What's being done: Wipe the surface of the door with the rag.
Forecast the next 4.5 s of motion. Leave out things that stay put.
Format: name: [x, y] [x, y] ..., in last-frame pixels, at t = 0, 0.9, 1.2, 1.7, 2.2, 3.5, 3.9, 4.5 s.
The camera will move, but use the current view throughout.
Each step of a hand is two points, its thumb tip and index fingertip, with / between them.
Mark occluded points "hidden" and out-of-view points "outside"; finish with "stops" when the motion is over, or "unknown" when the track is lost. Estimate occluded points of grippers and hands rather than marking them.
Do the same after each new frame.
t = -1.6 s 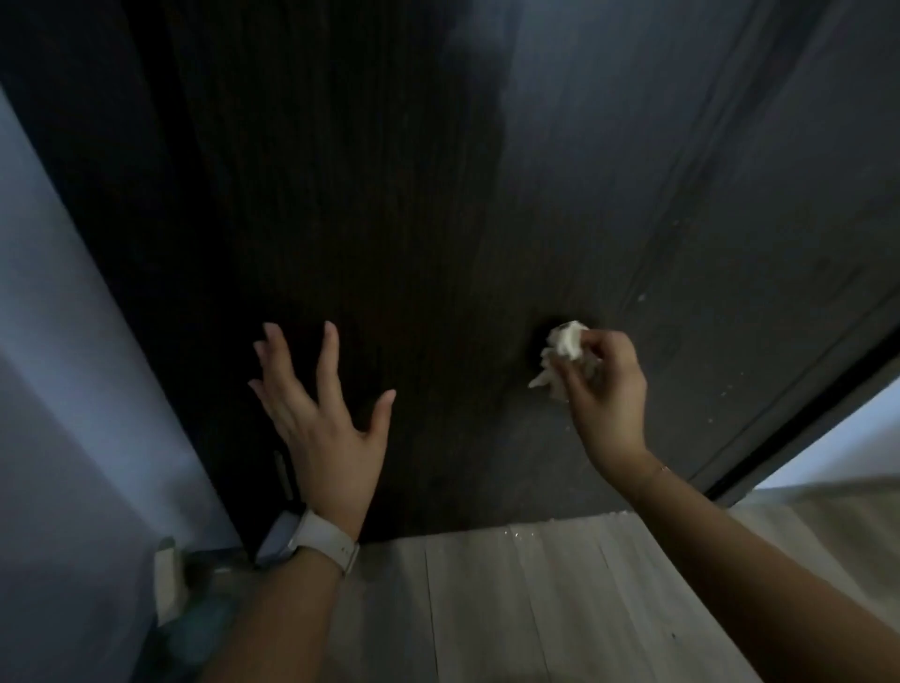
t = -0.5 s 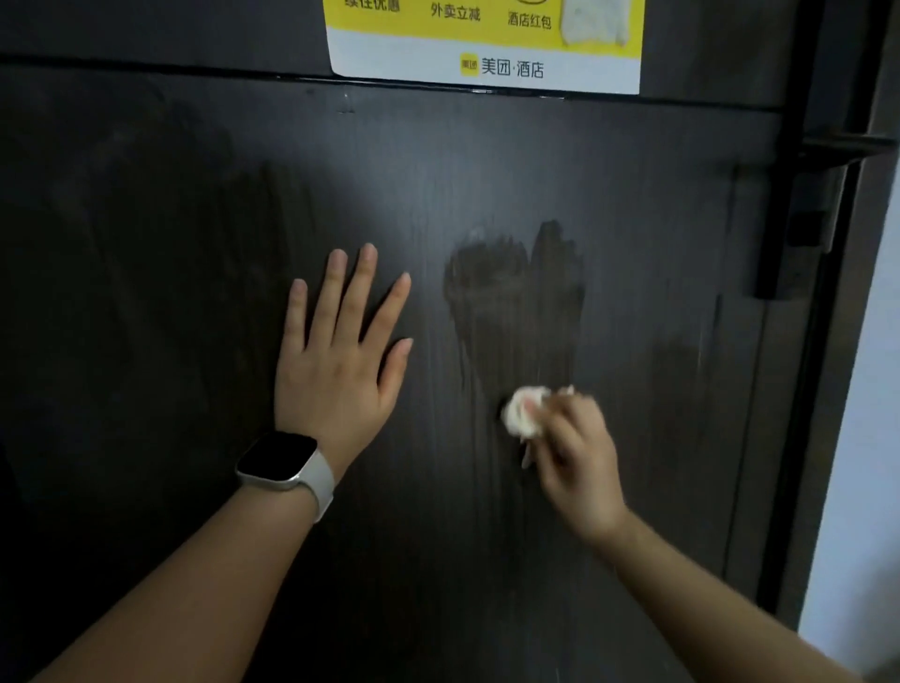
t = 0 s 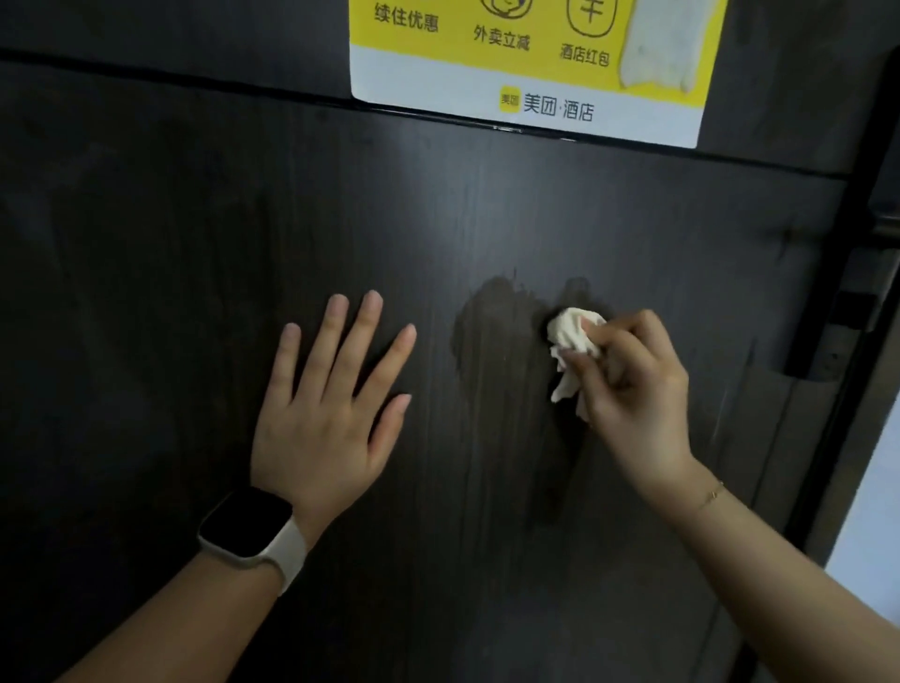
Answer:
crumpled white rag: [574, 345] [532, 549] [577, 339] [566, 331] [483, 343] [407, 184] [514, 187] [479, 173]
left hand: [401, 384]/[400, 315] [397, 385]/[397, 315] [399, 386]/[399, 315] [373, 382]/[384, 310] [221, 301]/[200, 209] [220, 303]/[201, 207] [222, 302]/[199, 207] [256, 307]/[249, 215]
right hand: [579, 345]/[587, 341] [539, 565]/[529, 567] [580, 348]/[586, 334] [571, 346]/[569, 327] [492, 357]/[478, 337] [405, 192]/[408, 187] [514, 173]/[513, 192] [486, 181]/[484, 158]

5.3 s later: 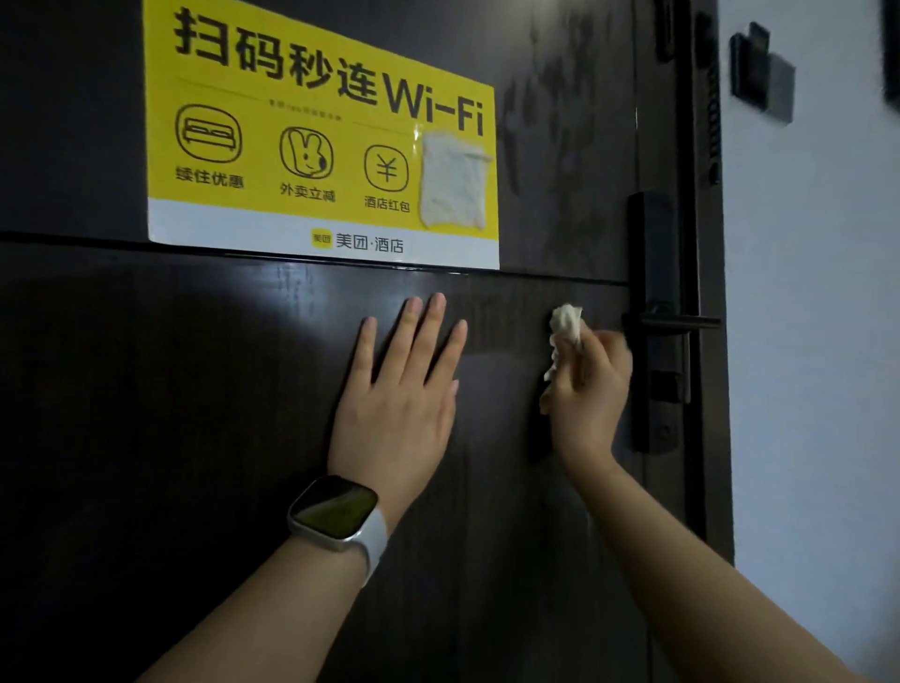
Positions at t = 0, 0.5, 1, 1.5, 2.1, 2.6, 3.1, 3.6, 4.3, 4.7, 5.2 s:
crumpled white rag: [564, 334] [606, 313] [610, 348] [615, 536] [605, 513] [609, 500] [525, 570] [503, 547] [569, 386] [516, 433] [425, 463]
left hand: [447, 377]/[449, 314] [450, 376]/[453, 315] [454, 376]/[456, 313] [455, 376]/[457, 312] [455, 379]/[459, 314] [456, 379]/[460, 314] [456, 379]/[459, 315] [456, 379]/[460, 316] [452, 381]/[458, 317] [450, 381]/[445, 313] [364, 375]/[359, 299]
right hand: [567, 348]/[565, 328] [597, 344]/[601, 313] [593, 360]/[599, 341] [600, 568]/[604, 527] [601, 554]/[594, 508] [601, 539]/[598, 497] [526, 603]/[522, 561] [515, 577]/[499, 538] [561, 416]/[566, 382] [521, 464]/[508, 423] [448, 488]/[421, 459]

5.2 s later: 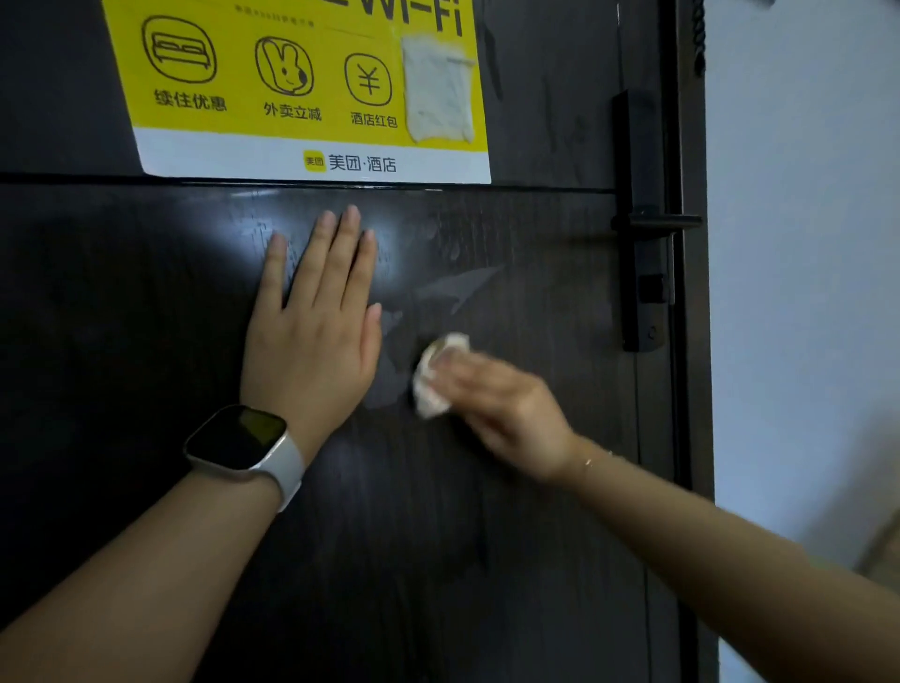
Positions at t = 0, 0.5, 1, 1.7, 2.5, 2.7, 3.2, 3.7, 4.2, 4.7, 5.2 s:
crumpled white rag: [437, 375] [447, 268] [454, 499] [606, 590] outside outside outside outside outside outside outside
left hand: [373, 295]/[358, 221] [369, 297]/[358, 221] [375, 312]/[379, 253] [428, 398]/[448, 342] [558, 580]/[564, 528] [557, 581]/[565, 529] [554, 580]/[562, 530] stops
right hand: [460, 394]/[433, 371] [455, 303]/[440, 268] [458, 536]/[442, 488] [596, 615]/[591, 582] outside outside outside outside outside outside outside

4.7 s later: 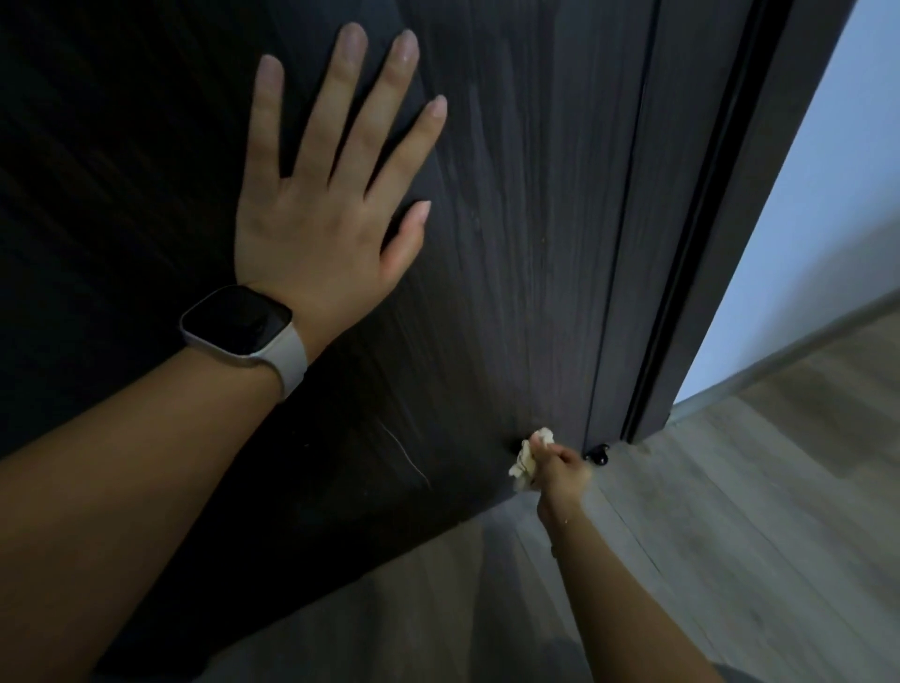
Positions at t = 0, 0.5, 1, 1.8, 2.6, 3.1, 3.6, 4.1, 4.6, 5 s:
crumpled white rag: [530, 458] [543, 455] [548, 253] [615, 8] [626, 49] [595, 2] outside [630, 235] [592, 329] [689, 97]
right hand: [531, 442]/[539, 455] [544, 437]/[545, 445] [572, 222]/[581, 234] outside [632, 40]/[629, 57] [591, 9]/[591, 19] outside [624, 256]/[621, 232] [590, 344]/[582, 332] [691, 81]/[707, 86]

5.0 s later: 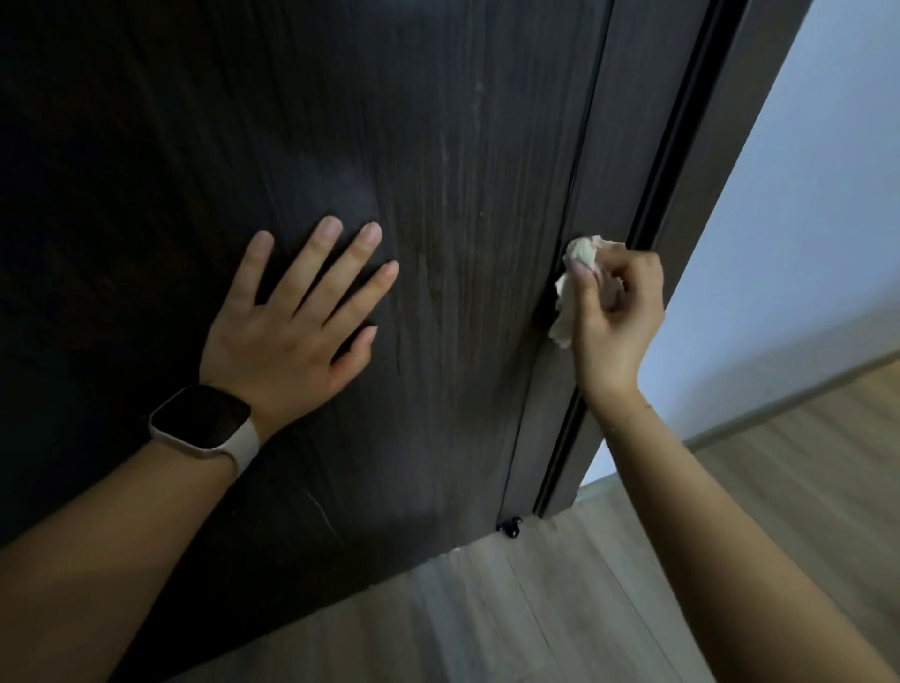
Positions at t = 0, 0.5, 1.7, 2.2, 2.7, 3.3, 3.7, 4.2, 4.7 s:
crumpled white rag: [582, 279] [514, 444] [321, 525] [306, 543] [317, 557] [318, 581] [327, 549] [307, 549] [281, 557]
left hand: [365, 317]/[382, 250] [366, 313]/[386, 249] [229, 487]/[215, 439] [229, 486]/[214, 439] [227, 487]/[213, 438] [228, 483]/[214, 434] stops
right hand: [585, 267]/[593, 276] [515, 427]/[518, 438] [334, 504]/[333, 521] [320, 520]/[321, 534] [332, 532]/[333, 547] [334, 558]/[333, 567] [346, 528]/[342, 541] [331, 533]/[326, 543] [306, 539]/[303, 550]

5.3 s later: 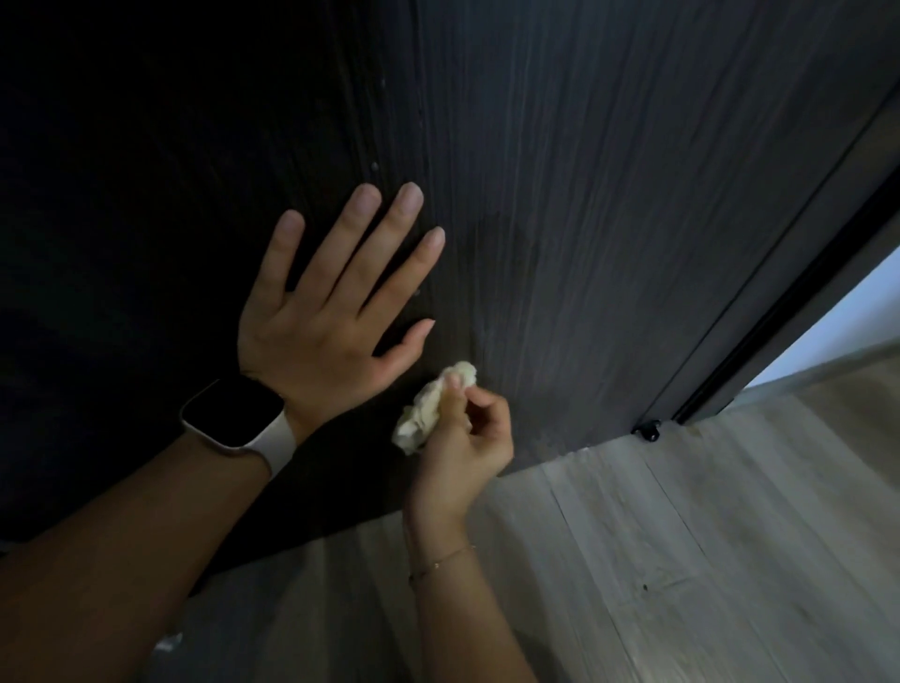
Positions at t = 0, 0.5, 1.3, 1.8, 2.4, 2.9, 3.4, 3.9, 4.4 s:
crumpled white rag: [430, 407] [459, 453] [472, 486] [425, 441] [409, 417] [422, 425] [404, 456] [360, 451] [252, 153]
left hand: [421, 304]/[423, 216] [420, 303]/[425, 220] [413, 302]/[427, 221] [397, 299]/[426, 224] [310, 433]/[324, 343] [313, 433]/[324, 349] [317, 430]/[310, 342] [294, 434]/[293, 352] [224, 255]/outside
right hand: [459, 382]/[456, 395] [478, 432]/[480, 443] [485, 482]/[484, 479] [448, 418]/[448, 426] [430, 397]/[433, 405] [443, 407]/[444, 413] [423, 432]/[425, 439] [387, 419]/[390, 429] [266, 60]/[274, 68]

